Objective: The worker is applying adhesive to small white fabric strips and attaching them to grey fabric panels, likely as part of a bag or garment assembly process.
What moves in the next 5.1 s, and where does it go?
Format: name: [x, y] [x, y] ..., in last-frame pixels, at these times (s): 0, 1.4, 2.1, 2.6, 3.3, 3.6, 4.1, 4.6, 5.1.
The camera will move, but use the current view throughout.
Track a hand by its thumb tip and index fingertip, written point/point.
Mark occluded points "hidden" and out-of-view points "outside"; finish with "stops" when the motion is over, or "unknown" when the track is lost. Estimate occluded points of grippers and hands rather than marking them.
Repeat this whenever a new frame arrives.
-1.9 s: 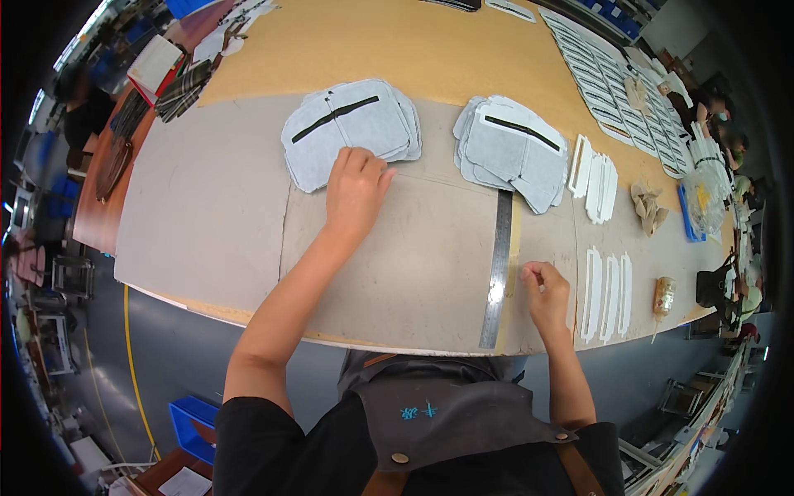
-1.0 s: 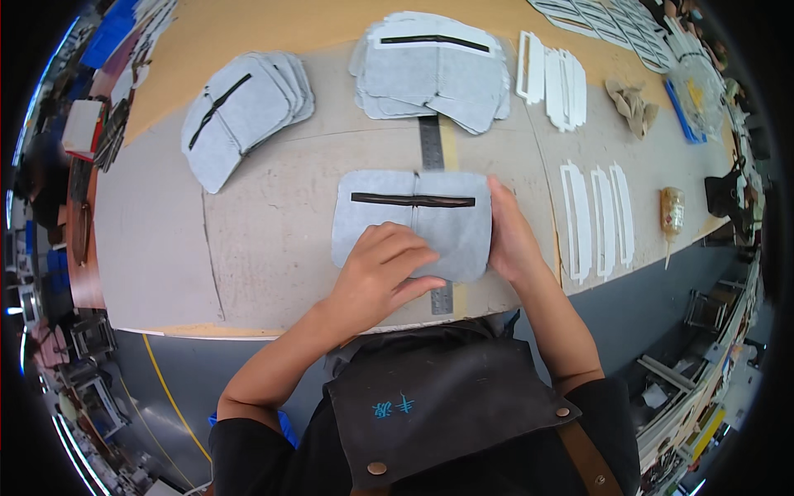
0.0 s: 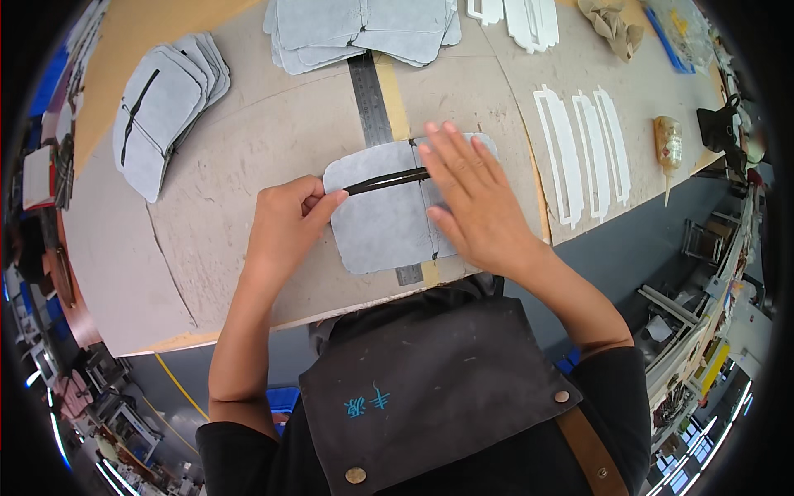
white slotted fabric strip: [560, 155] [560, 155] [560, 155] [560, 155] [549, 145] [577, 150] [468, 174] [404, 180] [403, 173]
left hand: [336, 195]/[322, 210] [368, 246]/[340, 178] [425, 249]/[410, 164] [452, 233]/[462, 163] [553, 221]/[561, 207] [547, 199]/[555, 194] [362, 206]/[357, 208] [314, 195]/[313, 199] [322, 188]/[315, 195]
right hand: [436, 203]/[431, 147] [417, 230]/[404, 178] [449, 206]/[451, 146] [570, 218]/[568, 187] [588, 225]/[565, 211] [592, 222]/[574, 204] [572, 139]/[529, 144] [480, 163]/[481, 161] [479, 159]/[483, 162]

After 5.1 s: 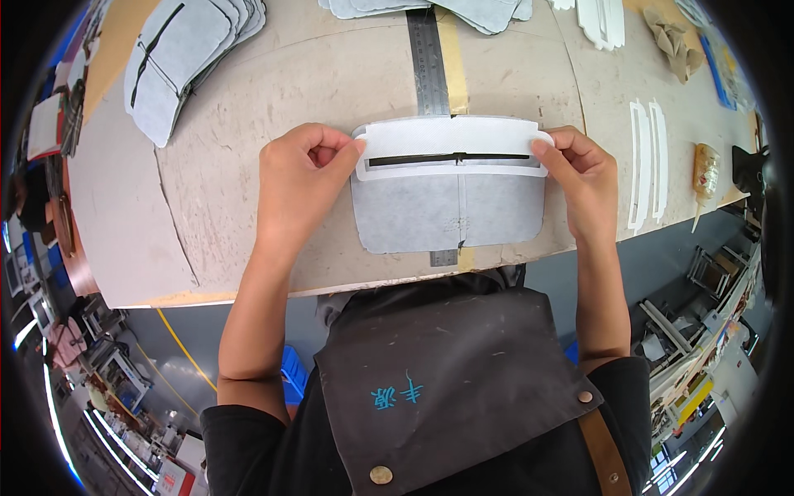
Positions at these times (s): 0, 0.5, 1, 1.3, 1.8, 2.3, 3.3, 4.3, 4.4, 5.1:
left hand: [358, 145]/[348, 152] [360, 143]/[350, 150] [359, 142]/[350, 150] [361, 143]/[349, 149] [359, 148]/[347, 153] [352, 143]/[340, 151] [347, 149]/[336, 148] [463, 177]/[468, 165] [468, 176]/[473, 164] [381, 179]/[381, 164]
right hand: [532, 143]/[535, 148] [531, 138]/[536, 146] [529, 138]/[536, 144] [529, 137]/[536, 144] [536, 140]/[538, 143] [529, 143]/[538, 147] [543, 190]/[529, 150] [517, 177]/[519, 158] [515, 176]/[516, 159] [495, 178]/[498, 163]

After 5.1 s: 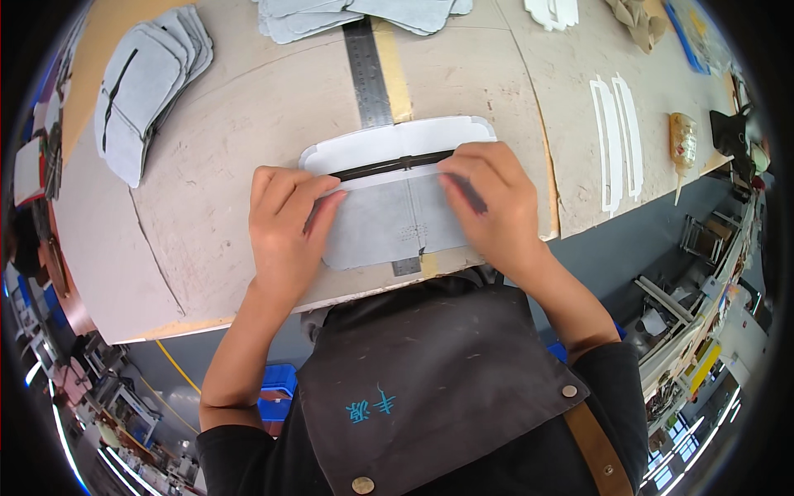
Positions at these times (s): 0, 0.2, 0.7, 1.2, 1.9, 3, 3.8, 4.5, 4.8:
left hand: [337, 196]/[333, 183] [332, 199]/[329, 187] [370, 236]/[379, 209] [313, 215]/[319, 175] [392, 150]/[396, 125] [407, 130]/[394, 130] [430, 122]/[412, 126] [358, 136]/[360, 100] [341, 173]/[346, 161]
right hand: [451, 179]/[450, 164] [430, 190]/[418, 178] [453, 213]/[436, 178] [486, 205]/[485, 152] [439, 172]/[434, 114] [467, 183]/[461, 161] [463, 187]/[456, 160] [464, 181]/[451, 138] [422, 195]/[400, 151]

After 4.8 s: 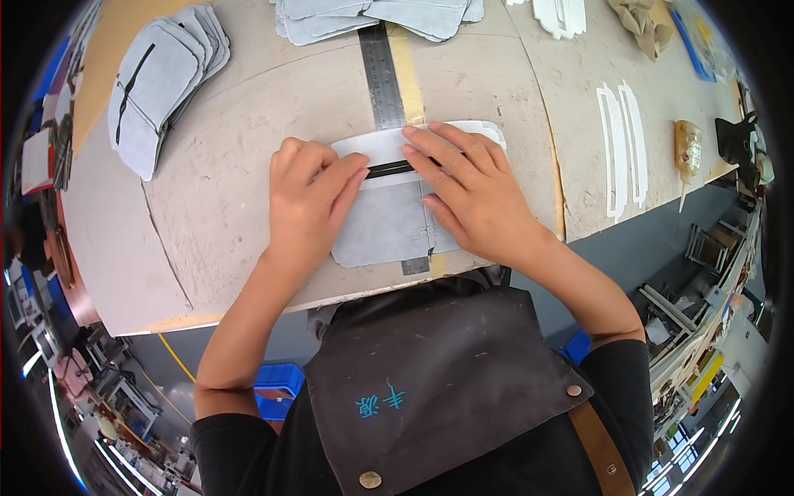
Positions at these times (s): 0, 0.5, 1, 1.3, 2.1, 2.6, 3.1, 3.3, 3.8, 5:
left hand: [355, 174]/[360, 162] [374, 196]/[374, 152] [389, 227]/[378, 148] [339, 235]/[335, 171] [328, 241]/[337, 199] [327, 239]/[334, 201] [364, 234]/[360, 195] stops
right hand: [433, 197]/[412, 154] [423, 201]/[405, 153] [438, 209]/[429, 147] [456, 208]/[455, 143] [503, 216]/[496, 162] [493, 202]/[490, 150] [364, 160]/[364, 154] [362, 155]/[366, 149] [366, 145]/[365, 140] [400, 182]/[373, 149]

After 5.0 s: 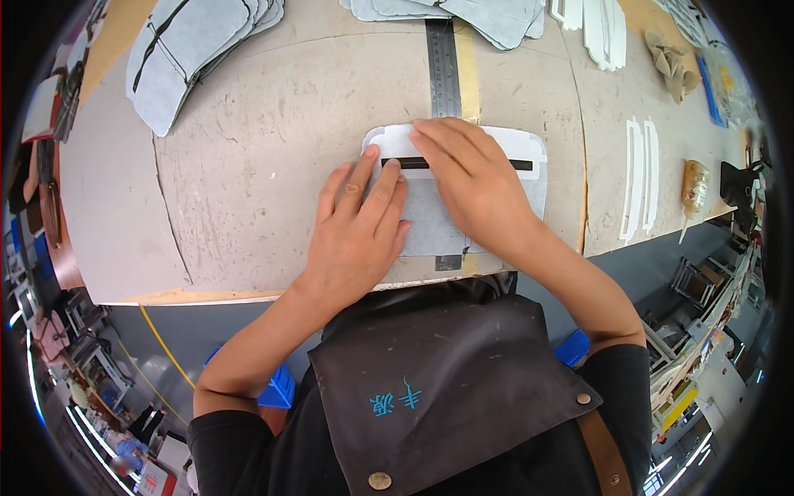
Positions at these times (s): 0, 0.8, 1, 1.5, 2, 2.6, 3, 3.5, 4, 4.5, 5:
grey fabric panel with black slit: [452, 192] [452, 192] [452, 192] [452, 192] [452, 192] [456, 190] [453, 193] [444, 179] [474, 21] outside outside
white slotted fabric strip: [455, 148] [455, 148] [455, 148] [455, 148] [455, 148] [458, 146] [457, 151] [448, 143] outside outside outside
grey fabric panel with black slit: [179, 52] [179, 52] [179, 52] [179, 52] [179, 52] [179, 52] [179, 52] [179, 52] [180, 45] [268, 62] [452, 184]
left hand: [395, 225]/[397, 182] [391, 220]/[393, 148] [358, 222]/[373, 168] [347, 212]/[359, 177] [352, 180]/[362, 155] [379, 153]/[382, 118] [377, 146]/[371, 144] [356, 123]/[355, 119] [235, 48]/[227, 34] [332, 98]/[327, 91] [360, 156]/[352, 124]
right hand: [440, 176]/[421, 138] [521, 201]/[530, 150] [532, 213]/[531, 171] [532, 207]/[533, 172] [542, 202]/[551, 161] [529, 186]/[540, 138] [528, 179]/[536, 146] [537, 175]/[531, 134] outside [507, 49]/[468, 51] [523, 132]/[504, 134]

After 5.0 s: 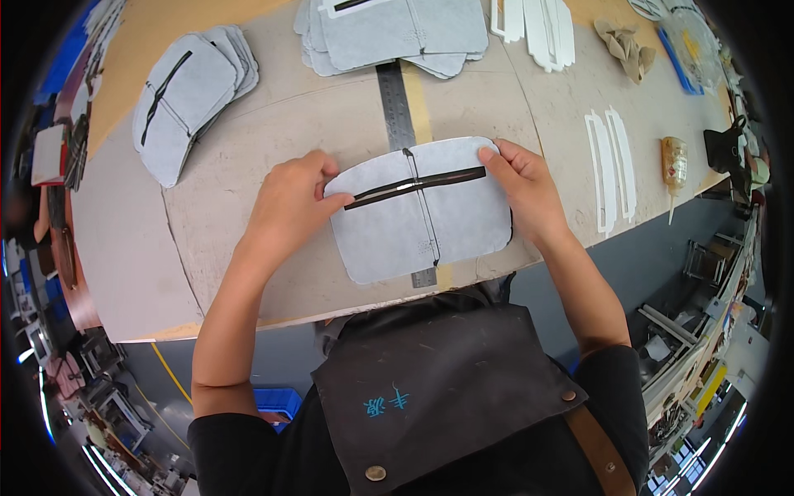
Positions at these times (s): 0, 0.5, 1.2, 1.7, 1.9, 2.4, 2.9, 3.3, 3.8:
left hand: [340, 197]/[329, 170] [357, 208]/[340, 220] [347, 208]/[327, 217] [416, 254]/[403, 184] [379, 260]/[362, 189] [443, 255]/[432, 176] [432, 267]/[424, 182] [414, 266]/[412, 176] [528, 217]/[550, 182]
right hand: [480, 151]/[465, 157] [466, 203]/[465, 152] [433, 244]/[427, 192] [432, 247]/[424, 192] unknown

